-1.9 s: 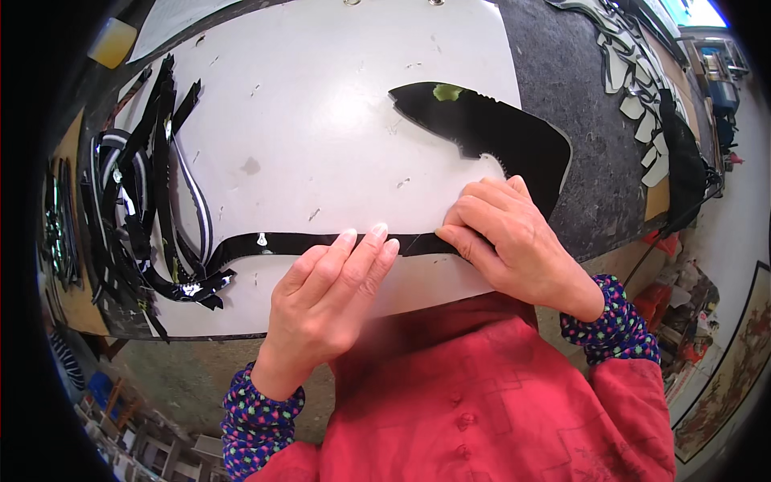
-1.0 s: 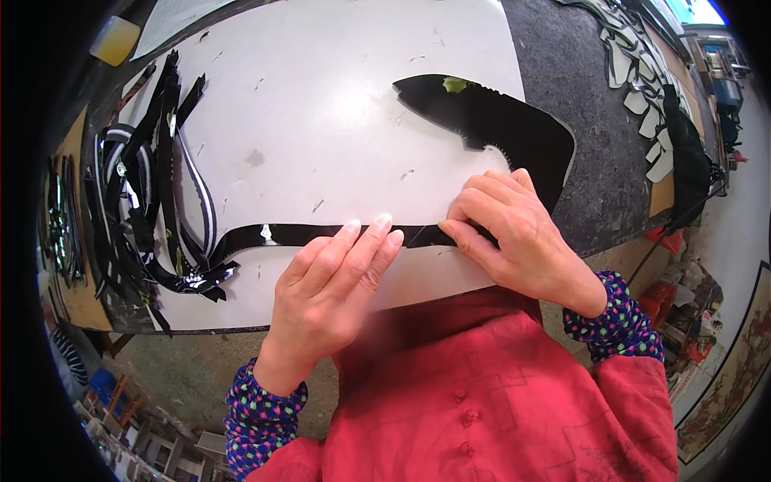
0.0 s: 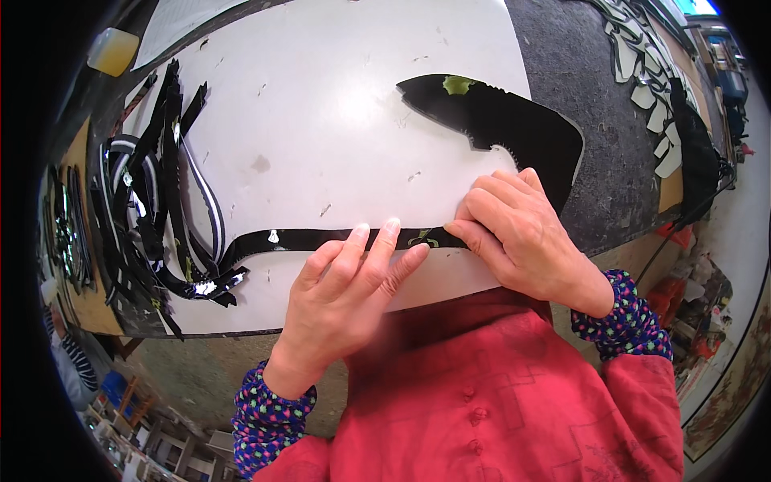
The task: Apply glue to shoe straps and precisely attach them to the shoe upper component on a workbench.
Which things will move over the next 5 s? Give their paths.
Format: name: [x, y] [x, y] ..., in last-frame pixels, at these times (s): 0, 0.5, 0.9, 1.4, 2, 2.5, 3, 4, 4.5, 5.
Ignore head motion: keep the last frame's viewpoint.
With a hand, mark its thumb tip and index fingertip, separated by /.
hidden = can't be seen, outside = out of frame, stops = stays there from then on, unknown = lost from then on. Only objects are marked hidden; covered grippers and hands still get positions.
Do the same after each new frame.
black shoe upper piece: [534, 131] [536, 132] [537, 131] [537, 129] [537, 129] [537, 129] [539, 129] hidden [68, 202] hidden
glossy black shoe strap: [313, 239] [315, 239] [316, 239] [295, 243] [279, 259] [279, 259] [294, 262] hidden hidden hidden
bunch of black and grey straps: [157, 199] [157, 199] [157, 199] [157, 199] [157, 199] [157, 199] [157, 199] [143, 183] [156, 167] [160, 160]
left hand: [389, 271]/[413, 244] [389, 268]/[423, 233] [390, 268]/[421, 230] [349, 272]/[376, 235] [342, 274]/[367, 235] [342, 267]/[356, 236] [543, 281]/[528, 198] unknown
right hand: [460, 226]/[476, 228] [456, 227]/[473, 229] [470, 216]/[467, 201] [484, 211]/[463, 178] [383, 162]/[350, 116] [350, 150]/[340, 96] [567, 141]/[574, 100] [216, 270]/[198, 248] [253, 229]/[241, 197] [651, 112]/[673, 112]

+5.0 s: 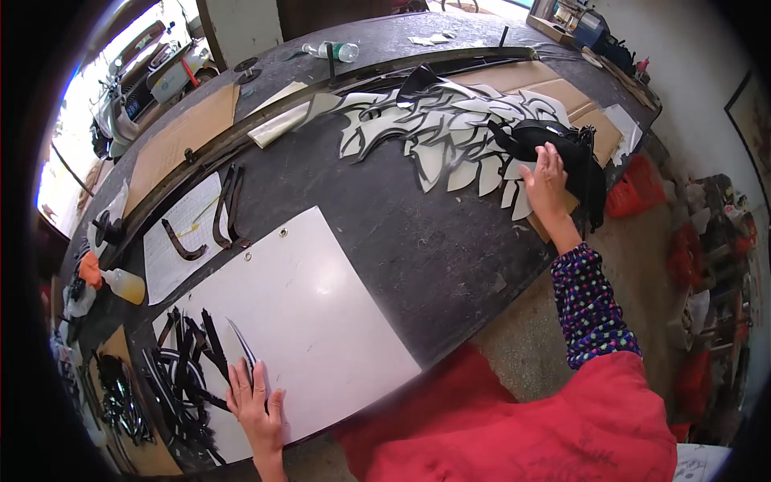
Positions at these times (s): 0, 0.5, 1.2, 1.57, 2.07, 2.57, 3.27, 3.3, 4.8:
black shoe upper piece: [418, 82] [418, 82] [363, 136] [384, 291] [384, 286] [332, 262] [394, 285] [398, 273] [386, 284]
black shoe upper piece with grey backing: hidden hidden [363, 128] [402, 275] [482, 213] [438, 332] [475, 157] stops
curved black shoe strap: hidden hidden [264, 344] [264, 344] [264, 344] [264, 344] [264, 344] [264, 344] [318, 377]
curved reddish-black shoe strap: hidden hidden [242, 334] [242, 334] [242, 334] [242, 334] [242, 334] [242, 334] [215, 357]
bunch of black and grey straps: [193, 368] [209, 371] [209, 375] [209, 375] [209, 375] [209, 375] [209, 375] [209, 375] [193, 356]
left hand: [280, 391]/[255, 364] [315, 353]/[292, 329] [329, 345]/[304, 317] [353, 296]/[366, 294] [380, 311]/[394, 327] [326, 289]/[342, 284] [388, 331]/[388, 322] [387, 333]/[381, 323] [239, 395]/[237, 380]
right hand: [524, 167]/[539, 147] [395, 141]/[393, 120] [380, 137]/[376, 134] [379, 245]/[386, 258] [442, 171]/[432, 189] [443, 320]/[420, 321] [372, 271]/[372, 271] [369, 267]/[370, 269] [383, 360]/[376, 355]

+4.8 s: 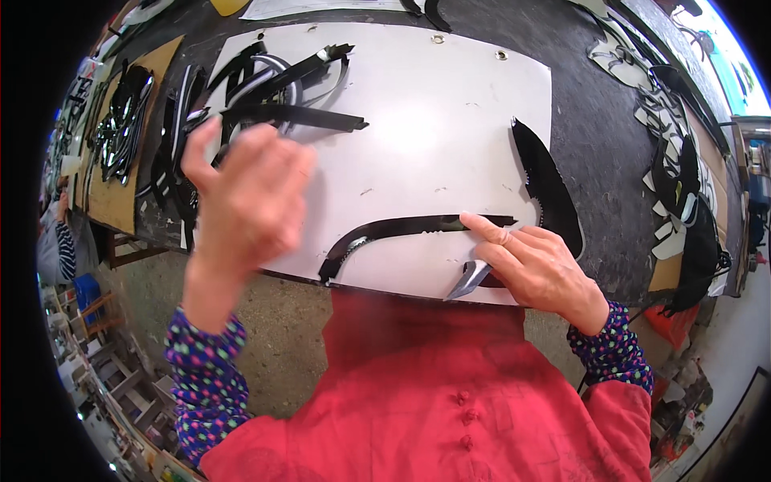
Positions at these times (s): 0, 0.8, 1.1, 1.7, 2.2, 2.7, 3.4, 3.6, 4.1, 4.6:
black shoe upper piece: [554, 199] [562, 170] [562, 176] [566, 174] [567, 176] [568, 175] [570, 176] [572, 176] stops
curved black shoe strap: [404, 225] [364, 195] [369, 204] [367, 209] [365, 210] [365, 212] [363, 212] stops
curved reddish-black shoe strap: [283, 114] [308, 147] stops
bunch of black and grey straps: [253, 96] [270, 107] stops
left hand: [284, 182]/[299, 162] [403, 244]/[427, 223] [419, 241]/[446, 219] stops
right hand: [488, 264]/[491, 255] [509, 244]/[523, 236] [509, 257]/[512, 245] [504, 234]/[510, 234] [504, 231]/[509, 232] [503, 233]/[509, 233] [503, 231]/[507, 234] [500, 228]/[504, 231] stops

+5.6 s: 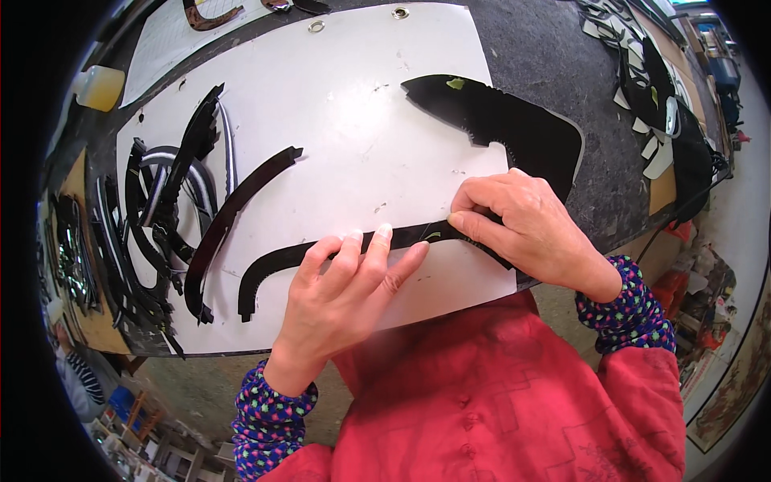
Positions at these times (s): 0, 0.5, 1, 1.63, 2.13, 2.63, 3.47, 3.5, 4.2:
black shoe upper piece: [537, 139] [539, 141] [539, 141] [541, 143] [540, 141] [541, 138] [532, 142] [532, 142] [585, 201]
curved black shoe strap: [307, 252] [305, 251] [306, 253] [308, 257] [307, 258] [295, 253] [279, 252] [279, 252] [260, 323]
left hand: [382, 266]/[414, 241] [382, 261]/[413, 237] [374, 273]/[390, 240] [374, 274]/[400, 242] [386, 266]/[420, 228] [366, 265]/[403, 227] [335, 269]/[363, 238] [335, 269]/[362, 239] [617, 260]/[554, 156]
right hand: [458, 219]/[468, 218] [457, 217]/[469, 215] [457, 217]/[467, 217] [455, 216]/[465, 217] [456, 217]/[467, 217] [464, 218]/[459, 199] [386, 149]/[359, 95] [383, 150]/[357, 97] [614, 170]/[626, 125]

